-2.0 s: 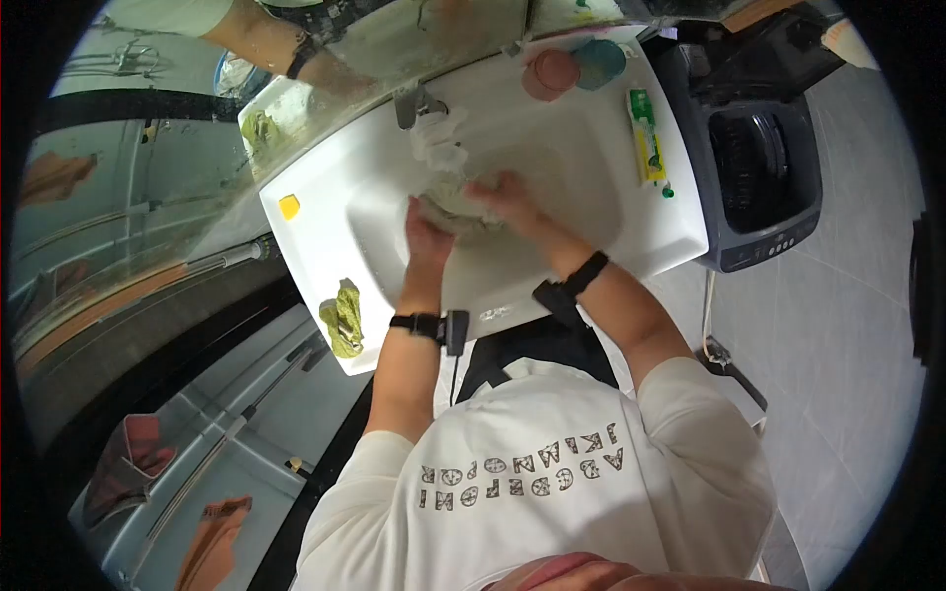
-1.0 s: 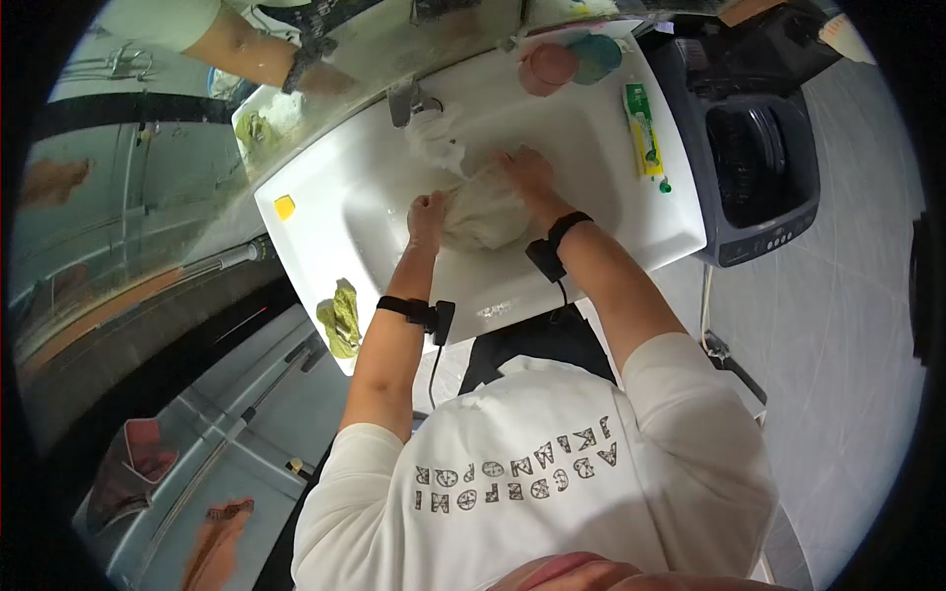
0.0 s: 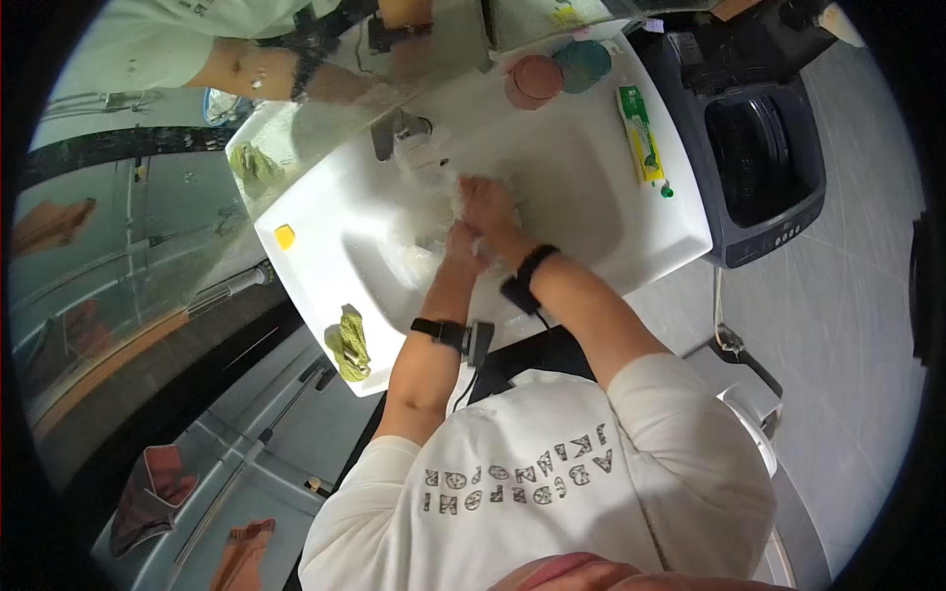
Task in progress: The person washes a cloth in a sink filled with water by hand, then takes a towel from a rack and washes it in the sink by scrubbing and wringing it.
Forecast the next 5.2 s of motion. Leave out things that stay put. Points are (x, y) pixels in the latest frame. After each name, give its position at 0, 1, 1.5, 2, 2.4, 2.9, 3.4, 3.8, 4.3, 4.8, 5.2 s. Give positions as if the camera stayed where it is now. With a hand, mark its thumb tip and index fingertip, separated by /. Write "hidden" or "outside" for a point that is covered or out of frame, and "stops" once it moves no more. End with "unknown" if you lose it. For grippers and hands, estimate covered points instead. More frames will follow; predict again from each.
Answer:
pale green wet towel: (451, 229) (455, 237) (470, 217) (484, 238) (465, 248) (439, 253) (450, 249) (455, 243) (458, 264) (471, 250) (470, 255)
left hand: (489, 227)/(480, 207) (446, 224)/(443, 213) (427, 231)/(443, 213) (483, 235)/(469, 222) (440, 256)/(428, 226) (475, 256)/(444, 218) (487, 223)/(480, 226) (485, 253)/(474, 226) (504, 263)/(481, 221) (491, 247)/(495, 223) (502, 257)/(496, 223)
right hand: (444, 210)/(456, 204) (470, 247)/(477, 226) (499, 183)/(492, 170) (433, 236)/(452, 224) (491, 202)/(503, 193) (576, 119)/(575, 107) (559, 83)/(557, 72) (446, 249)/(454, 241) (454, 211)/(466, 216) (562, 131)/(567, 124) (595, 95)/(590, 89)

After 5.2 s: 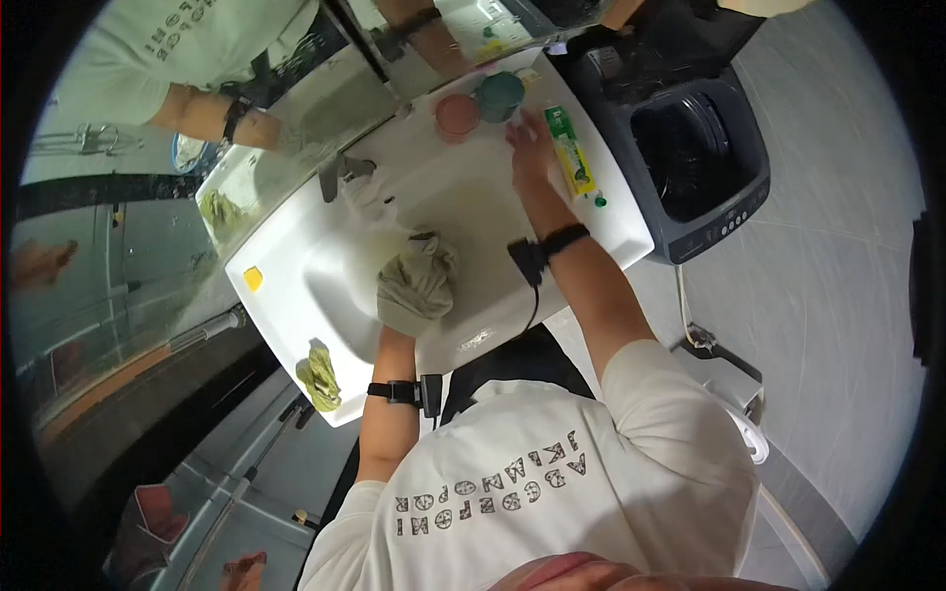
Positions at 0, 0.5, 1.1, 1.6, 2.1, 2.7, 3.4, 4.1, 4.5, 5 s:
pale green wet towel: (417, 281) (398, 285) (405, 274) (415, 271) (434, 248) (426, 245) (413, 291) (420, 259) (411, 264) (394, 262)
left hand: (446, 280)/(437, 249) (421, 280)/(414, 251) (394, 253)/(410, 241) (388, 262)/(404, 259) (411, 259)/(399, 248) (393, 253)/(409, 242) (394, 291)/(391, 283) (392, 241)/(413, 231) (375, 258)/(356, 255) (429, 278)/(415, 257)
right hand: (519, 121)/(516, 116) (420, 232)/(412, 240) (379, 282)/(401, 279) (400, 235)/(410, 232) (368, 272)/(380, 260) (384, 266)/(396, 248) (411, 289)/(398, 265) (377, 259)/(391, 261) (426, 217)/(434, 200) (449, 252)/(434, 227)

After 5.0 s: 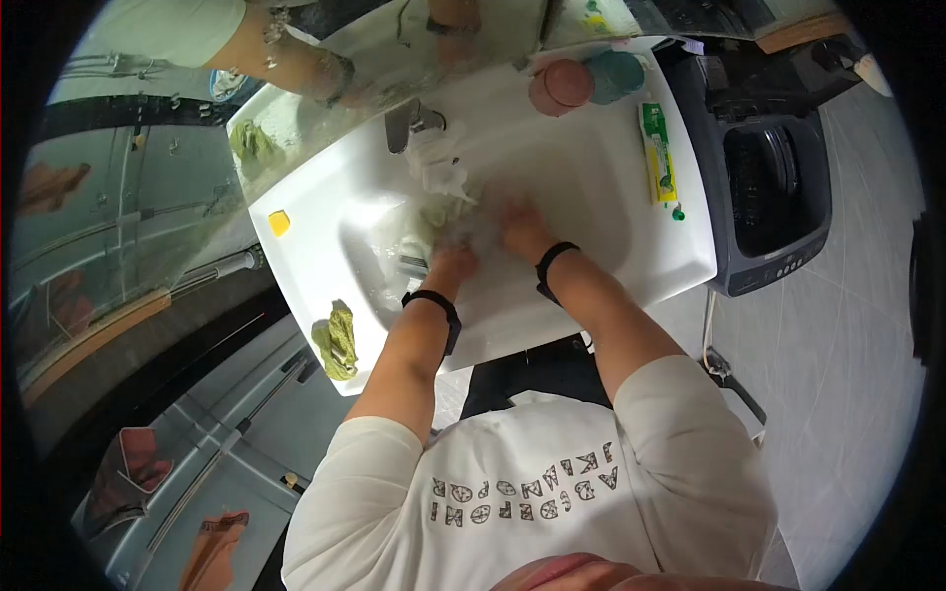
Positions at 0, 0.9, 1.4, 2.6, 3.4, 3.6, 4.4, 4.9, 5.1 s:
pale green wet towel: (440, 229) (473, 232) (452, 241) (440, 230) (464, 223) (442, 225) (453, 231) (427, 259) (431, 235)
left hand: (475, 253)/(463, 227) (446, 220)/(465, 215) (411, 236)/(426, 228) (451, 219)/(472, 207) (440, 242)/(435, 255) (448, 226)/(466, 232) (455, 218)/(474, 209) (379, 286)/(398, 231) (393, 262)/(400, 225)
right hand: (505, 230)/(493, 200) (442, 215)/(452, 218) (479, 198)/(485, 188) (459, 231)/(472, 227) (506, 217)/(513, 191) (472, 217)/(475, 203) (461, 200)/(472, 210) (475, 202)/(464, 210) (503, 189)/(510, 185)

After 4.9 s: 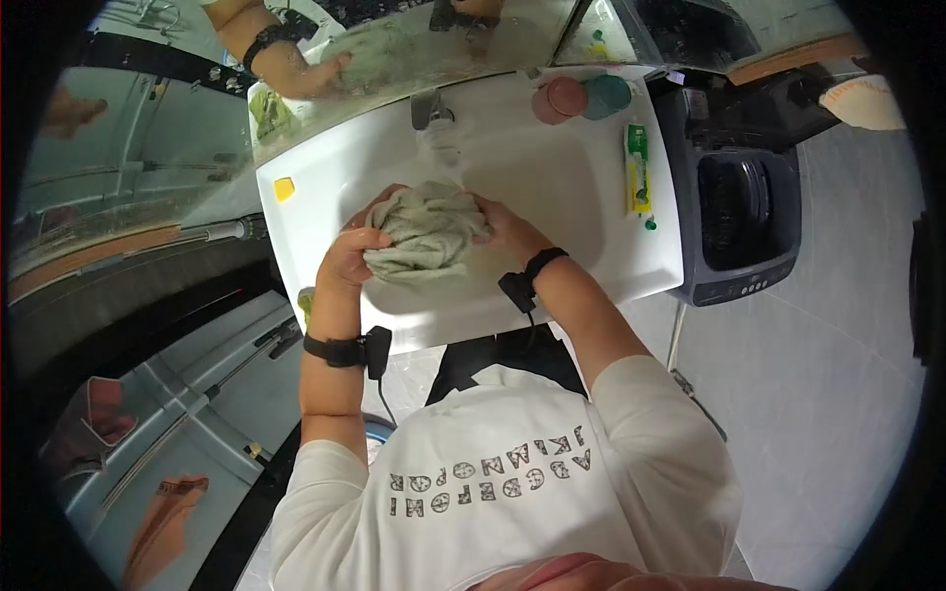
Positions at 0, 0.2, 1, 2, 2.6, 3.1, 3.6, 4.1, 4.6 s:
pale green wet towel: (424, 232) (428, 215) (436, 207) (455, 221) (463, 226) (472, 215) (433, 215) (460, 220) (452, 227)
left hand: (387, 237)/(410, 195) (392, 232)/(402, 202) (433, 195)/(457, 193) (452, 217)/(462, 218) (402, 189)/(391, 152) (421, 199)/(419, 178) (442, 211)/(459, 207) (417, 227)/(426, 228) (429, 250)/(428, 246)
right hand: (470, 193)/(458, 200) (497, 183)/(502, 182) (437, 230)/(441, 220) (458, 215)/(470, 202) (480, 190)/(486, 196) (493, 219)/(505, 210) (425, 221)/(432, 218) (505, 192)/(518, 197) (495, 212)/(504, 192)

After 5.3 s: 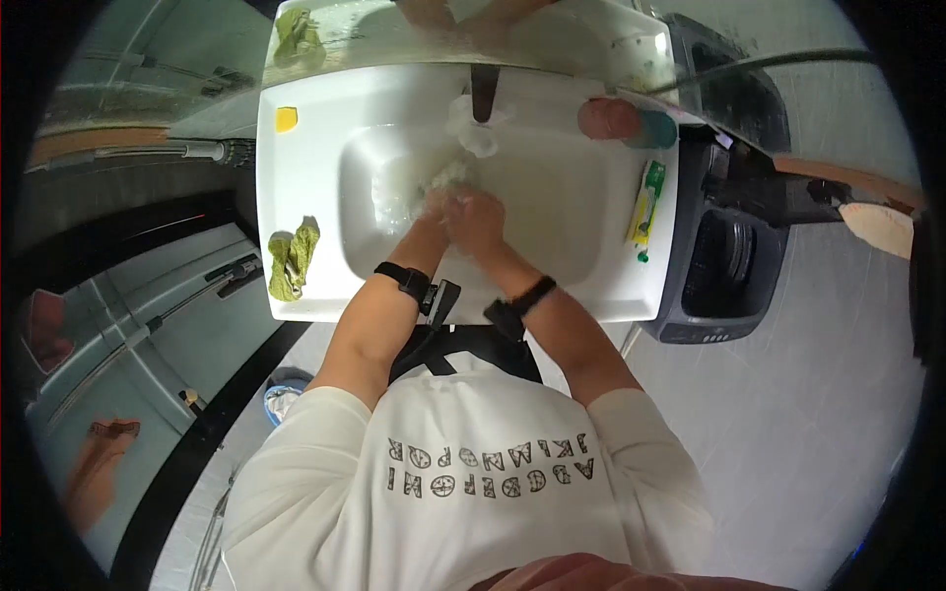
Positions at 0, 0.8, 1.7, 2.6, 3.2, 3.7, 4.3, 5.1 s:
pale green wet towel: (440, 186) (468, 228) (428, 197) (454, 226) outside (467, 208) (301, 295) (362, 260)
left hand: (462, 182)/(475, 177) (447, 253)/(463, 239) (428, 218)/(443, 199) (374, 245)/(371, 229) (178, 396)/(210, 387) (413, 196)/(413, 185) (332, 277)/(329, 242) (373, 233)/(375, 207)
right hand: (449, 194)/(464, 189) (478, 176)/(479, 180) (420, 211)/(431, 215) (523, 203)/(542, 172) unknown

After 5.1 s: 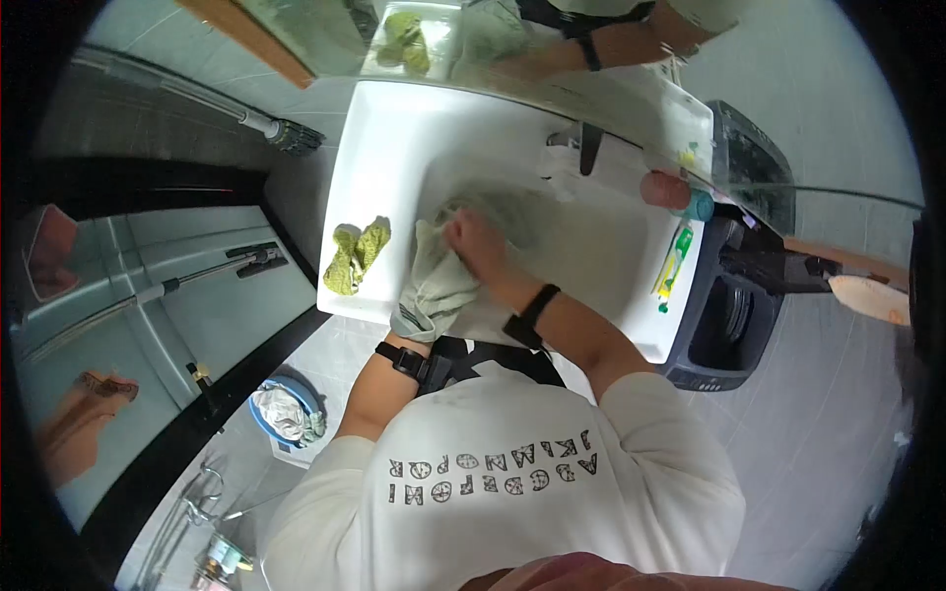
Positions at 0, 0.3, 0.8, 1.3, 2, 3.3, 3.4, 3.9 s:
pale green wet towel: (448, 269) (451, 275) (429, 285) (430, 270) (520, 244) (527, 239) (533, 246) (531, 237)
left hand: (468, 247)/(467, 224) (470, 241)/(482, 228) (432, 246)/(459, 237) (426, 236)/(443, 237) (522, 247)/(531, 220) (530, 223)/(535, 232) (540, 235)/(531, 234) (503, 203)/(515, 203)
right hand: (455, 226)/(462, 226) (455, 228)/(462, 228) (451, 198)/(455, 206) (460, 148)/(461, 141) (547, 221)/(538, 222) (518, 230)/(519, 232) (537, 230)/(538, 233) (503, 241)/(513, 227)

